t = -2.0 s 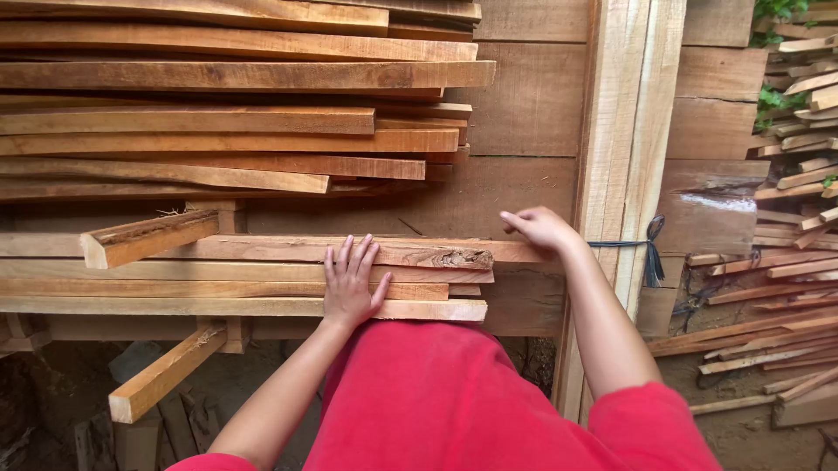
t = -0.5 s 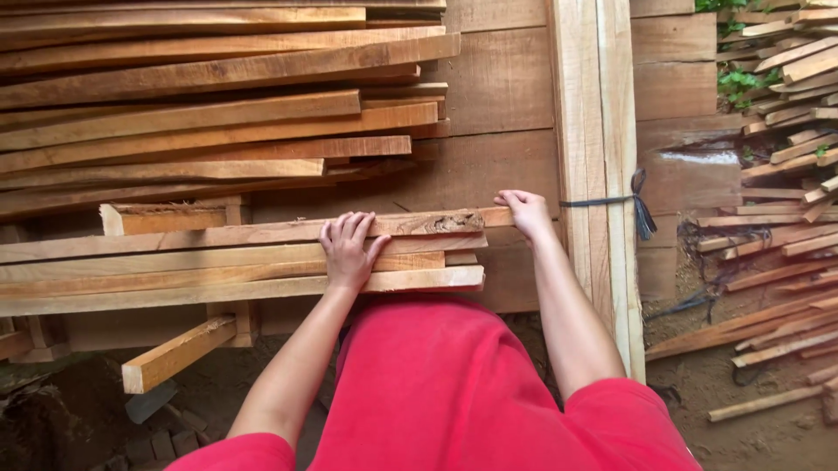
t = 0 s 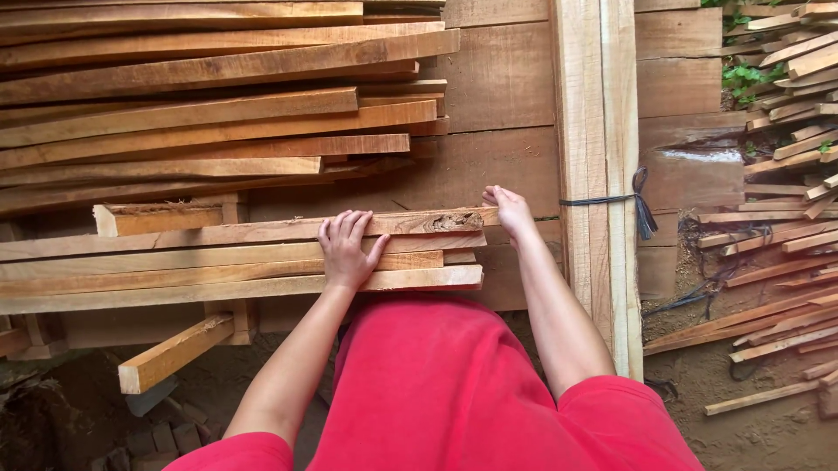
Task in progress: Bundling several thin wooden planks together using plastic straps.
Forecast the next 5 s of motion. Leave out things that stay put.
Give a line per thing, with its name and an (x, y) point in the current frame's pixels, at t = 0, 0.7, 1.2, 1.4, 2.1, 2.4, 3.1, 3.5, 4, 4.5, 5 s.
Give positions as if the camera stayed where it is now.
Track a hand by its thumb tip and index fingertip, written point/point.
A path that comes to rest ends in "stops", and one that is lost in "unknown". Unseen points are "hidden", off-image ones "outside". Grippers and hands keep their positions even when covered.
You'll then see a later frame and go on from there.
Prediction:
left hand: (388, 236)/(372, 213) (385, 230)/(369, 208) (387, 232)/(368, 207) (388, 233)/(369, 208) (389, 232)/(370, 208) (390, 230)/(372, 208) (391, 232)/(376, 208) (392, 232)/(374, 208) (371, 240)/(349, 215) stops
right hand: (501, 188)/(489, 185) (485, 189)/(476, 188) (478, 185)/(466, 186) (465, 183)/(452, 184) (469, 207)/(465, 213) (470, 201)/(464, 208) (475, 194)/(456, 193) (481, 170)/(458, 186) (465, 232)/(457, 226) (464, 235)/(466, 229) (485, 225)/(460, 225)

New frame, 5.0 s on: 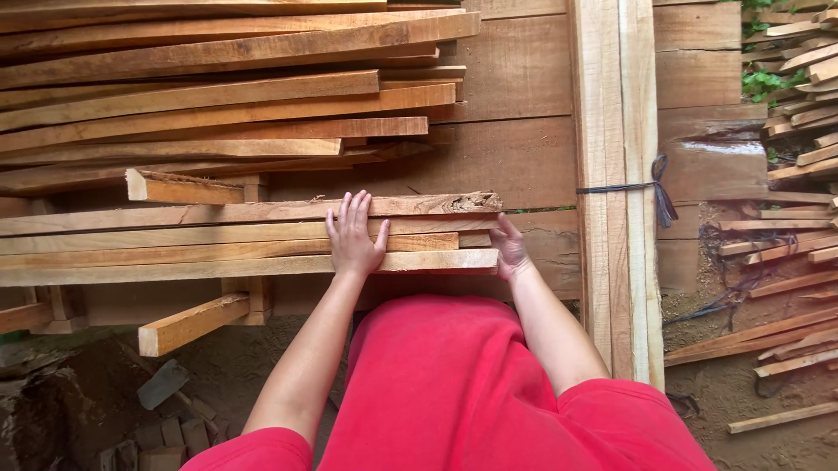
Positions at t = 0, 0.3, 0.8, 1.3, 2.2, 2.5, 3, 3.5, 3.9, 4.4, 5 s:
stack of thin wooden planks: (249, 241) (247, 240) (234, 235) (225, 239) (229, 232) (232, 231) (234, 231) (252, 236) (267, 239) (275, 240) (266, 239)
left hand: (387, 223)/(370, 196) (385, 221)/(368, 195) (398, 224)/(387, 188) (398, 227)/(388, 190) (390, 225)/(381, 192) (390, 223)/(381, 190) (386, 224)/(378, 191) (386, 226)/(378, 194) stops
right hand: (505, 214)/(479, 215) (507, 214)/(474, 221) (484, 226)/(452, 221) (501, 233)/(469, 228) (521, 235)/(489, 235) (509, 219)/(479, 221) (517, 205)/(488, 207) (512, 199)/(508, 208) (489, 219)/(507, 208) (478, 224)/(501, 210) (493, 226)/(498, 227)

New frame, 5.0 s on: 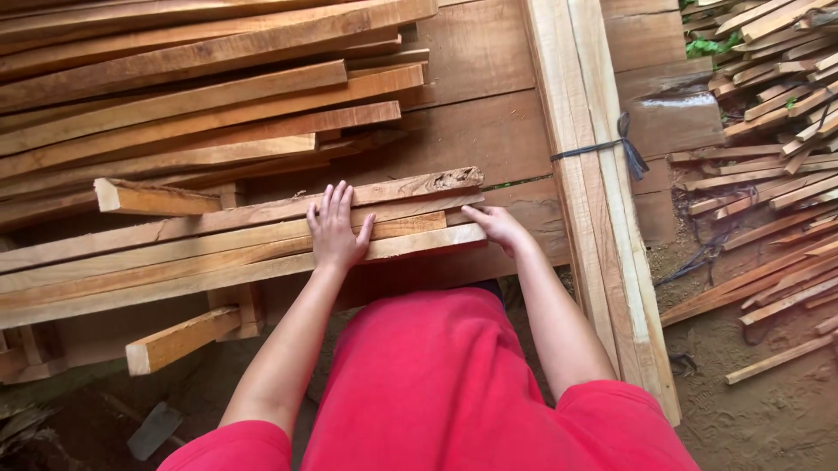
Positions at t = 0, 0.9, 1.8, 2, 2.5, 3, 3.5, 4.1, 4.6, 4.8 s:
left hand: (372, 216)/(351, 190) (383, 230)/(381, 224) (390, 235)/(383, 226) (391, 235)/(385, 227) (393, 241)/(388, 232) (402, 271)/(401, 237) (416, 275)/(407, 223) (403, 270)/(387, 221) (367, 274)/(350, 219) (370, 274)/(351, 219)
right hand: (464, 207)/(470, 209) (465, 215)/(454, 214) (485, 206)/(472, 206) (498, 170)/(482, 190) (473, 189)/(490, 190) (444, 228)/(458, 224) (445, 224)/(455, 224) (449, 225)/(466, 218) (486, 212)/(503, 209) (501, 195)/(503, 195)

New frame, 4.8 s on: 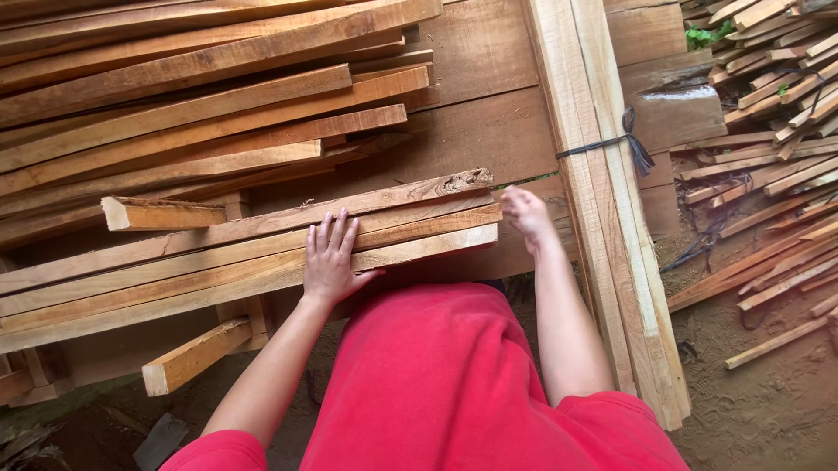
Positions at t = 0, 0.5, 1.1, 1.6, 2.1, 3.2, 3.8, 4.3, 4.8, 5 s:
stack of thin wooden planks: (242, 259) (243, 259) (246, 258) (238, 262) (224, 264) (188, 269) (206, 261) (206, 268) (198, 271) (198, 271)
left hand: (378, 275)/(356, 220) (377, 274)/(358, 221) (375, 274)/(358, 219) (371, 276)/(359, 220) (297, 235)/(276, 211) (302, 236)/(274, 205) (307, 236)/(276, 207) (311, 247)/(283, 212) (314, 249)/(286, 213) (316, 252)/(286, 215)
right hand: (506, 189)/(507, 189) (518, 147)/(488, 163) (513, 222)/(456, 240) (418, 243)/(405, 249) (391, 238)/(381, 247) (367, 245)/(371, 244) (398, 237)/(401, 240) (413, 237)/(419, 242) (512, 203)/(516, 203) (510, 203)/(525, 200)

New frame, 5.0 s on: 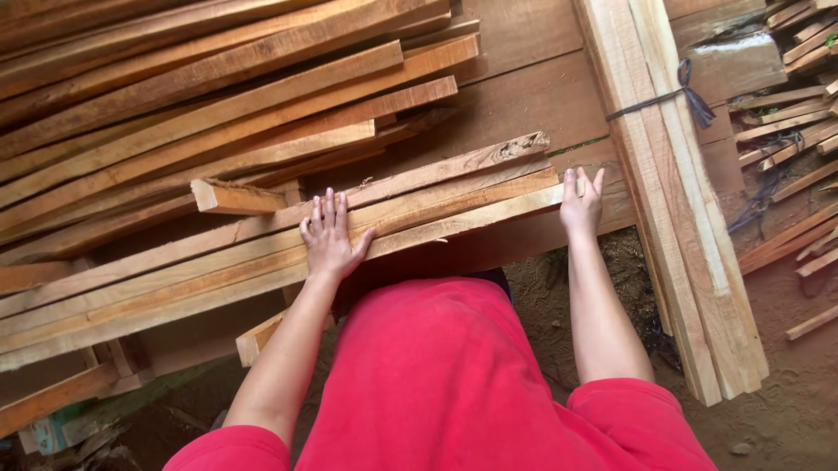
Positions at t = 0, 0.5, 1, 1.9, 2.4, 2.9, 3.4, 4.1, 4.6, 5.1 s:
stack of thin wooden planks: (268, 254) (282, 244) (284, 249) (284, 249) (285, 247) (288, 242) (285, 242) (281, 242) (286, 239) (289, 239)
left hand: (374, 232)/(344, 197) (373, 228)/(347, 193) (359, 213)/(357, 207) (391, 261)/(388, 222) (393, 258)/(396, 229) (393, 252)/(396, 227) (393, 253)/(396, 228) (348, 205)/(308, 188) stops
right hand: (565, 171)/(577, 168) (542, 179)/(574, 169) (602, 158)/(573, 164) (586, 149)/(562, 160) (572, 150)/(551, 170) (565, 156)/(555, 168) (550, 158)/(548, 164) (539, 136)/(542, 136) (539, 134)/(540, 121) (584, 140)/(564, 161)

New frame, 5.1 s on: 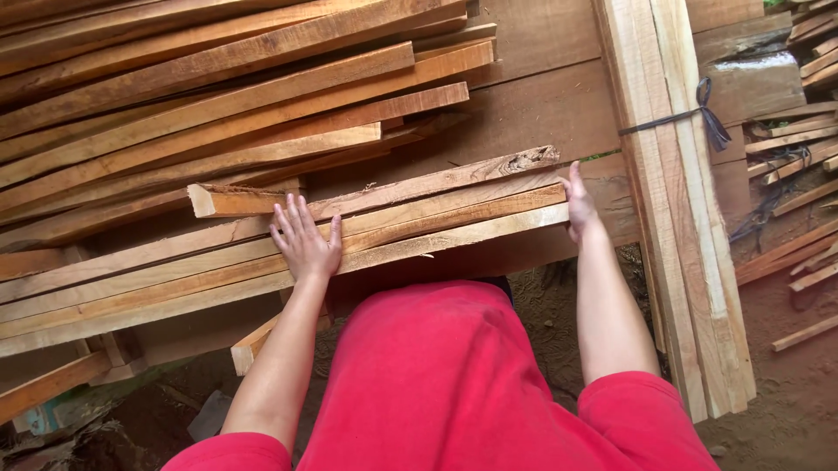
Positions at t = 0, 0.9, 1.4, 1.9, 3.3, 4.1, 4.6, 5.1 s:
stack of thin wooden planks: (275, 255) (285, 250) (282, 255) (286, 252) (234, 255) (170, 271) (188, 265) (181, 270)
left hand: (337, 219)/(301, 199) (340, 219)/(304, 198) (339, 220)/(305, 200) (335, 218)/(307, 200) (387, 224)/(366, 197) (204, 279)/(167, 237) (165, 315)/(170, 319) (129, 279)/(174, 279)
right hand: (587, 163)/(565, 178) (553, 140)/(548, 143) (584, 139)/(550, 155) (549, 134)/(562, 129) (443, 232)/(459, 173) (161, 297)/(165, 250) (230, 301)/(201, 251) (231, 296)/(200, 253)

